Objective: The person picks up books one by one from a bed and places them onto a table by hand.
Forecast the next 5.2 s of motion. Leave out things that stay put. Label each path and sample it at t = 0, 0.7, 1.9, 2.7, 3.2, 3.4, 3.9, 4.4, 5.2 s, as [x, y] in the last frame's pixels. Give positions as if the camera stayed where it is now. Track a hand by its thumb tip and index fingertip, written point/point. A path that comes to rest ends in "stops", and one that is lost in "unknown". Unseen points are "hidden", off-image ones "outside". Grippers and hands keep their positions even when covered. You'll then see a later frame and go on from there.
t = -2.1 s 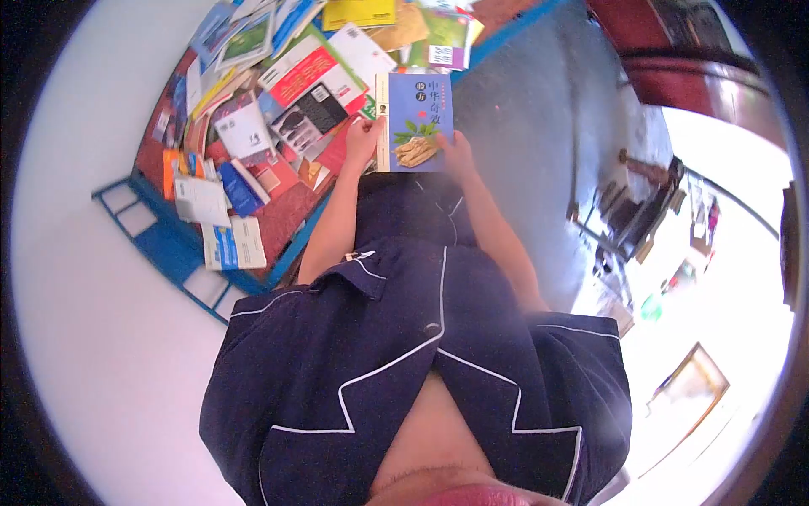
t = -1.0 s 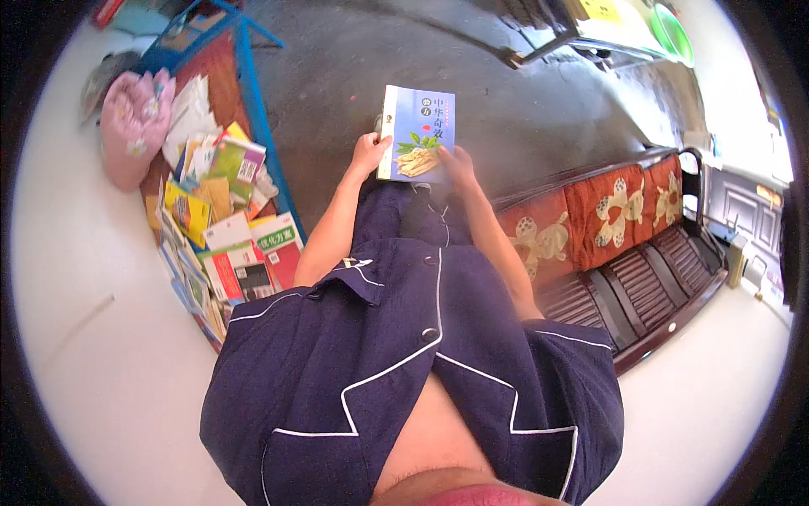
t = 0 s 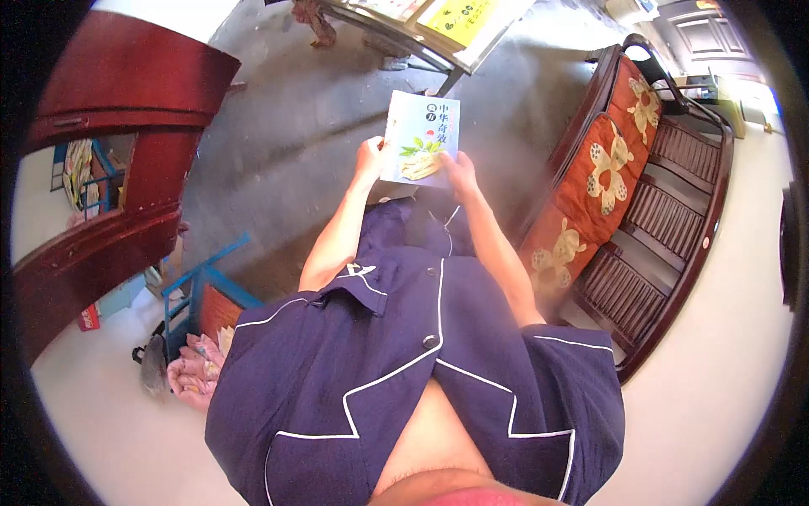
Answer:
blue book with ginseng picture: [422, 139] [444, 48] [462, 18] [466, 11] [468, 14] [468, 14] [468, 14] hidden hidden
left hand: [392, 140]/[390, 147] [419, 39]/[417, 45] [443, 2]/[436, 9] outside [457, 38]/[466, 40] [461, 66]/[473, 67] [408, 188]/[417, 193] [387, 266]/[391, 269] [421, 361]/[421, 358]
right hand: [442, 154]/[442, 153] [464, 56]/[465, 58] [473, 24]/[484, 30] [473, 31]/[486, 38] [449, 79]/[453, 89] [437, 109]/[439, 116] [360, 217]/[363, 217] [349, 278]/[354, 274] [396, 367]/[397, 361]

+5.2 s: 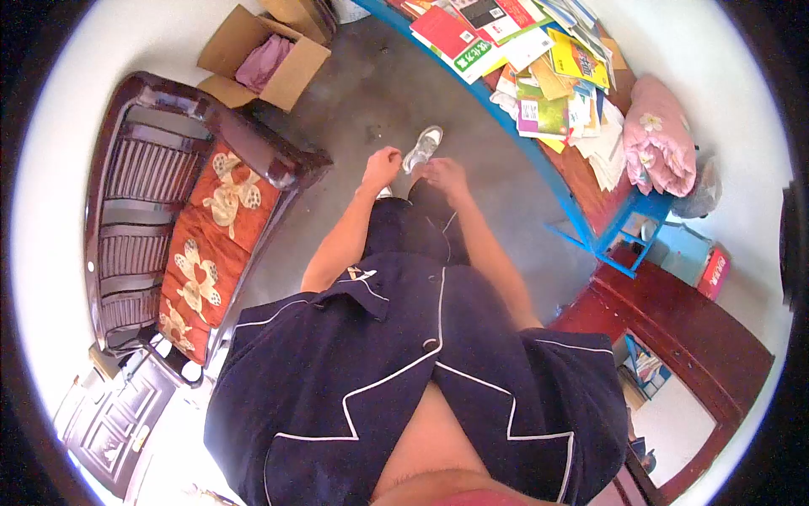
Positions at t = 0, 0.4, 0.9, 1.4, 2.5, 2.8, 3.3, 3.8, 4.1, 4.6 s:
white book with purple patterned borders: hidden outside outside outside outside outside outside outside [443, 22] [414, 137]
left hand: [398, 156]/[398, 153] [400, 61]/[401, 63] [409, 9]/[410, 13] outside outside outside outside outside [445, 9]/[439, 13] [436, 122]/[430, 117]
right hand: [434, 162]/[430, 162] [441, 60]/[436, 64] [439, 11]/[435, 16] outside outside outside outside [441, 13]/[445, 19] [425, 43]/[430, 48] [405, 161]/[402, 156]

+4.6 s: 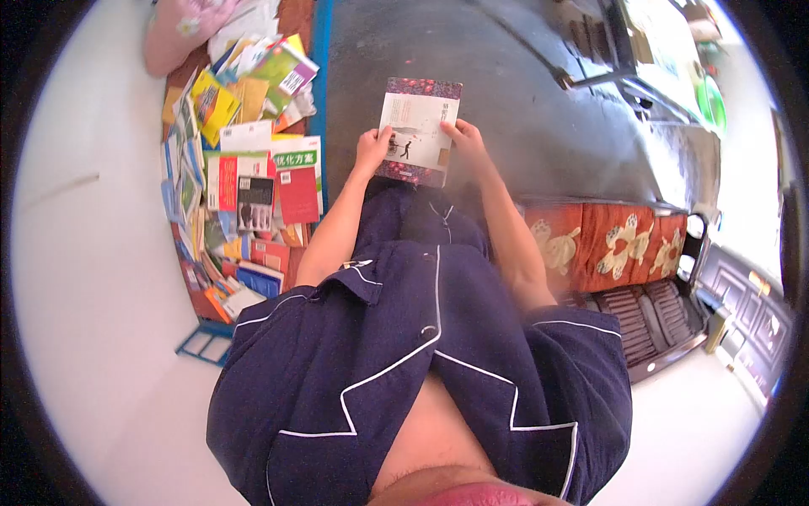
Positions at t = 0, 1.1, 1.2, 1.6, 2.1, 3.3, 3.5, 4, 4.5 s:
white book with purple patterned borders: [418, 132] [538, 33] [546, 31] [596, 29] [629, 41] [666, 61] stops
left hand: [389, 127]/[387, 135] [523, 11]/[511, 18] [531, 10]/[519, 16] [584, 8]/[575, 13] [623, 20]/[614, 22] [673, 47]/[668, 46] [673, 49]/[668, 49] [665, 48]/[660, 47] [660, 43]/[656, 42]
right hand: [444, 122]/[440, 129] [549, 49]/[547, 60] [561, 45]/[556, 54] [609, 43]/[606, 50] [637, 55]/[634, 61] [666, 71]/[661, 74] stops

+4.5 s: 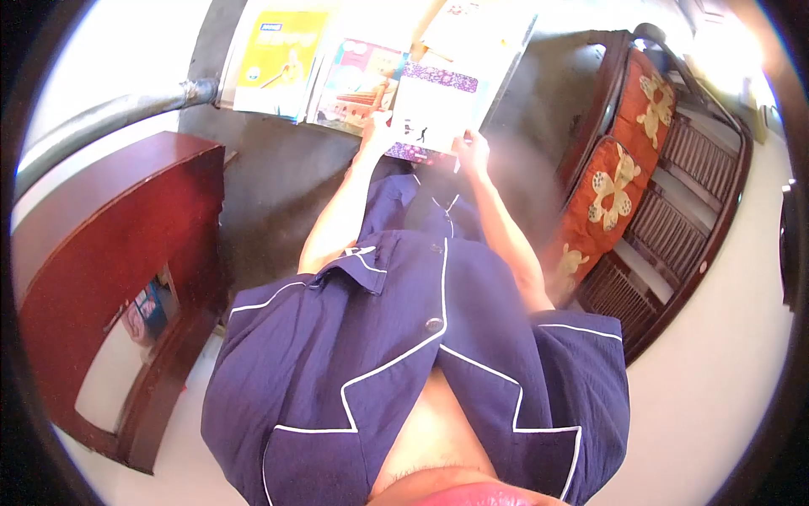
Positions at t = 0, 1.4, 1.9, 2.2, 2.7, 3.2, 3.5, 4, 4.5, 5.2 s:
white book with purple patterned borders: [432, 114] [362, 90] [363, 90] [365, 90] [360, 86] [361, 90] [370, 89] [435, 109] stops
left hand: [400, 118]/[398, 116] [342, 95]/[339, 92] [347, 93]/[334, 83] [340, 86]/[332, 86] [345, 84]/[336, 70] [345, 86]/[335, 91] [339, 79]/[332, 85] [401, 99]/[394, 99] [411, 107]/[402, 108] [414, 121]/[415, 111]
right hand: [459, 137]/[462, 134] [376, 110]/[387, 109] [367, 108]/[378, 104] [367, 101]/[383, 104] [369, 113]/[383, 112] [364, 111]/[372, 117] [379, 110]/[390, 103] [451, 135]/[458, 131] [464, 141]/[468, 141] [449, 166]/[458, 162]

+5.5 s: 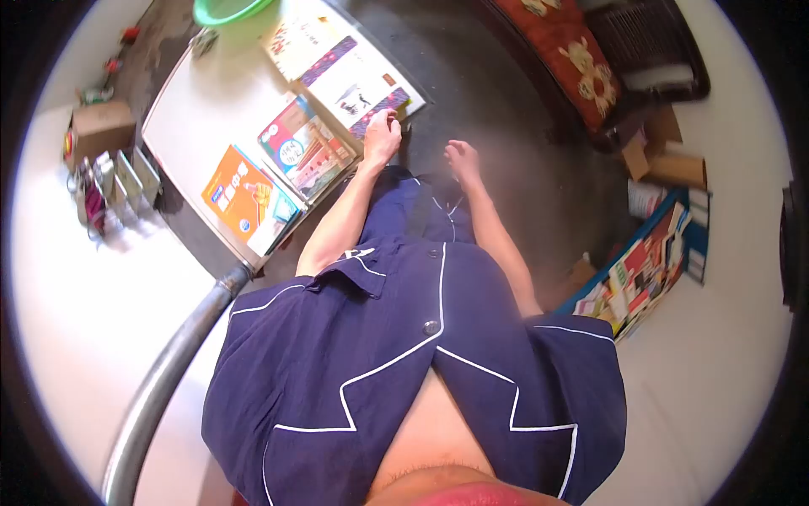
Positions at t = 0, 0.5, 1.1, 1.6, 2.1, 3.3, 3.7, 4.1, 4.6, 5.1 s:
black paperback book: hidden hidden hidden hidden [640, 278] [640, 278] [640, 278] [639, 279] [640, 272] [656, 273]
left hand: [394, 120]/[393, 113] [534, 202]/[531, 191] [588, 247]/[585, 242] [626, 242]/[623, 240] [642, 257]/[638, 255] [647, 287]/[643, 284] [636, 294]/[633, 291] [636, 294]/[636, 297] [638, 289]/[639, 294] [665, 284]/[668, 284]
right hand: [449, 147]/[450, 142] [535, 222]/[529, 218] [582, 265]/[579, 259] [624, 259]/[620, 255] [637, 270]/[634, 266] [640, 288]/[638, 284] [632, 297]/[627, 296] [626, 296]/[621, 298] [631, 297]/[626, 298] [639, 299]/[635, 300]

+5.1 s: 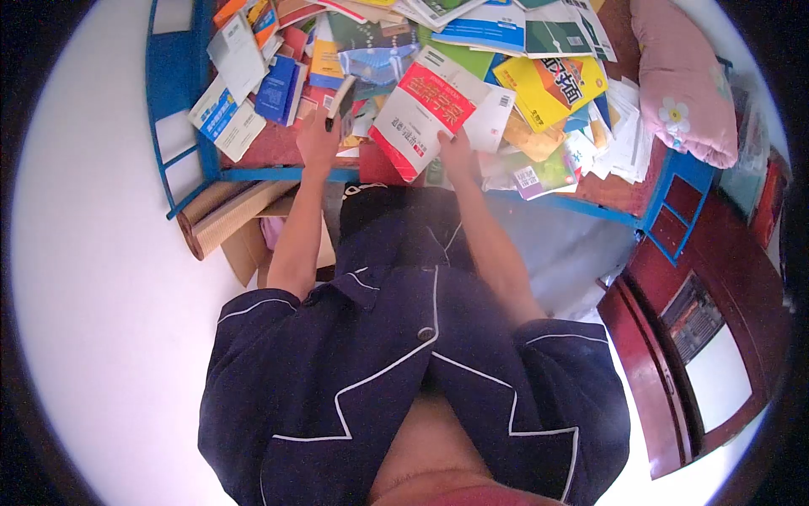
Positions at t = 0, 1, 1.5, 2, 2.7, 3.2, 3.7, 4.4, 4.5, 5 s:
red and white workbook: [427, 113] [436, 205] [486, 268] [513, 316] [542, 351] [549, 367] [545, 382] [552, 393] stops
black paperback book: [338, 101] [336, 125] [336, 125] [336, 125] hidden hidden hidden hidden hidden hidden
left hand: [340, 118]/[327, 113] [399, 179]/[392, 179] [473, 253]/[461, 247] [521, 306]/[513, 297] [560, 342]/[556, 333] [565, 358]/[564, 351] [560, 378]/[559, 372] [565, 388]/[563, 383] stops
right hand: [440, 134]/[447, 124] [453, 230]/[460, 219] [478, 292]/[479, 287] [498, 331]/[497, 327] [528, 359]/[526, 357] [537, 374]/[536, 371] [534, 385]/[533, 384] [545, 398]/[543, 396] [545, 399]/[544, 397] [535, 390]/[535, 389]

